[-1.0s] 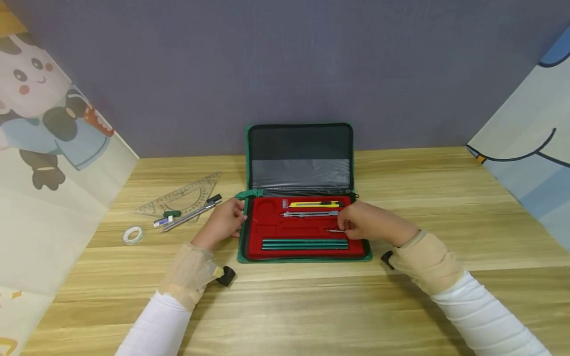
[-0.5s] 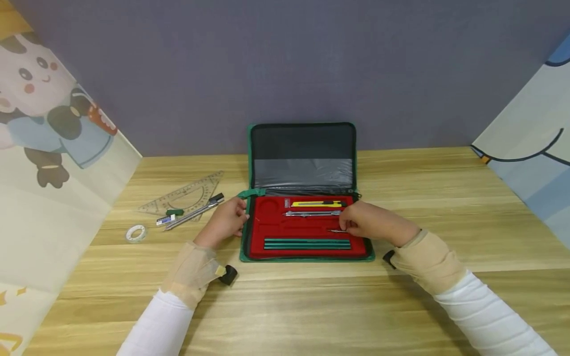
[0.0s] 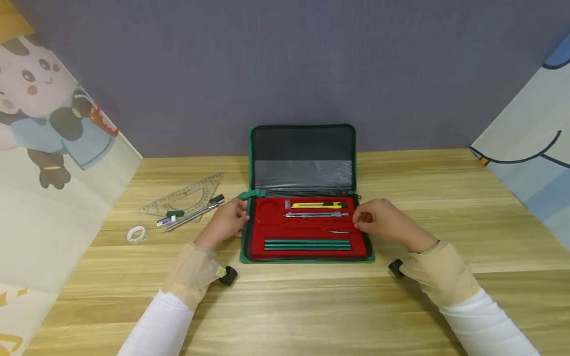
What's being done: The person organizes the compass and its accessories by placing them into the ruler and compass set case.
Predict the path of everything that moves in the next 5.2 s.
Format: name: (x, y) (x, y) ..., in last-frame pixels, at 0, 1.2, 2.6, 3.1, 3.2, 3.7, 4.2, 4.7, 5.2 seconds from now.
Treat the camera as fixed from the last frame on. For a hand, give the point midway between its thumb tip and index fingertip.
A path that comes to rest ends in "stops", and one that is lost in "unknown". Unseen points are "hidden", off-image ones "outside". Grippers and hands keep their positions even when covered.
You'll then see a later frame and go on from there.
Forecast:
silver drawing compass: (194, 216) (194, 216) (194, 216) (201, 212) stops
left hand: (248, 215) (250, 213) (202, 212) (200, 216) (201, 216) (198, 218) stops
right hand: (359, 226) (364, 214) (366, 218) stops

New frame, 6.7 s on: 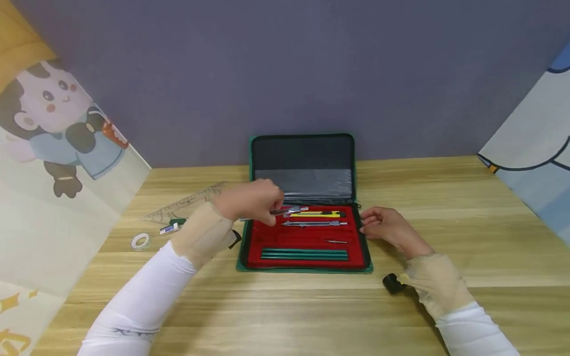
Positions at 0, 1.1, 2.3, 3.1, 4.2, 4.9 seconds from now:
silver drawing compass: (276, 213) (316, 226) (321, 230) stops
left hand: (270, 214) (313, 225) (319, 233) stops

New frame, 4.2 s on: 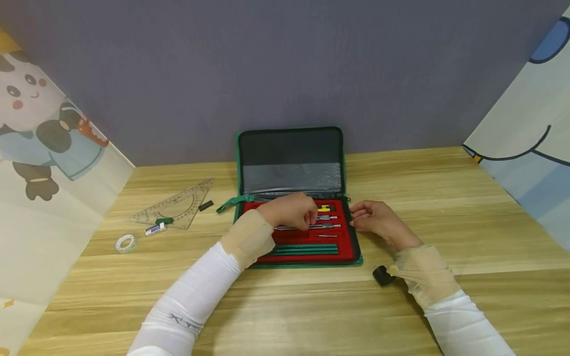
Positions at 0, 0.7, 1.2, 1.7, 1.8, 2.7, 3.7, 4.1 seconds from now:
left hand: (313, 228) (310, 225) (294, 218) (258, 208) (250, 207) (213, 200) (211, 205) (212, 204)

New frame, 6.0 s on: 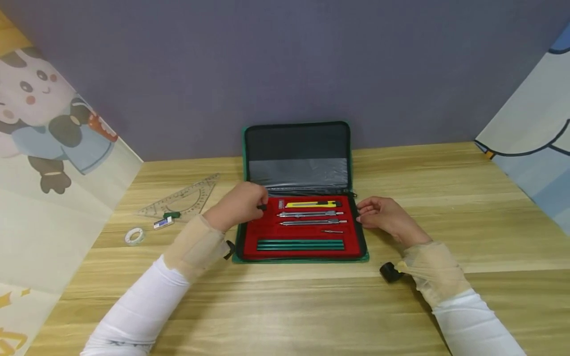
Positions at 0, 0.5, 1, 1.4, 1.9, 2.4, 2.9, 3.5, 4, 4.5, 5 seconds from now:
small black lead box: (262, 207) (282, 217) (298, 224) (305, 228) stops
left hand: (262, 209) (279, 218) (300, 229) (307, 232) (311, 232) (313, 232) (313, 232) (313, 231) (313, 231) (313, 231) (303, 227)

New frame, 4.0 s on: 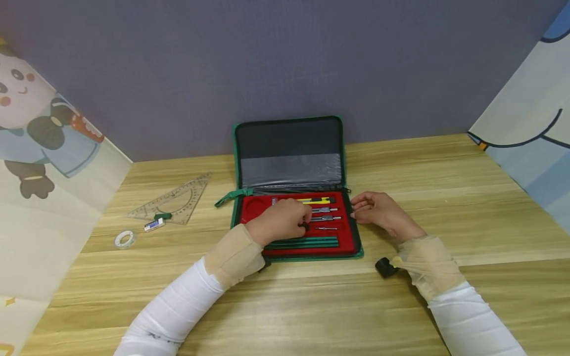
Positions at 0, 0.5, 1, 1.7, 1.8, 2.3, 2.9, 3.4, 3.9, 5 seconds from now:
left hand: (308, 229) (307, 229) (297, 226) (263, 220) (256, 219) (220, 219) (187, 219) (179, 218) (172, 218) (172, 218)

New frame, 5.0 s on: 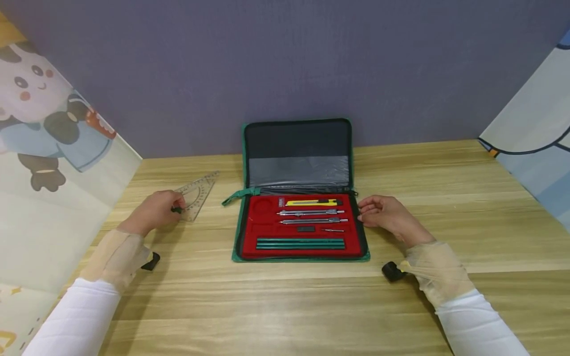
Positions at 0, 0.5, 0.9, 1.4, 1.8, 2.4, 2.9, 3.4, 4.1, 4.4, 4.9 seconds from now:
small green pencil sharpener: (177, 210) (183, 208) (194, 210) (209, 212) (225, 213) (253, 216) (276, 220) (287, 224) (290, 226) stops
left hand: (179, 215) (185, 212) (198, 213) (214, 214) (230, 215) (260, 218) (281, 224) (292, 229) (296, 231) stops

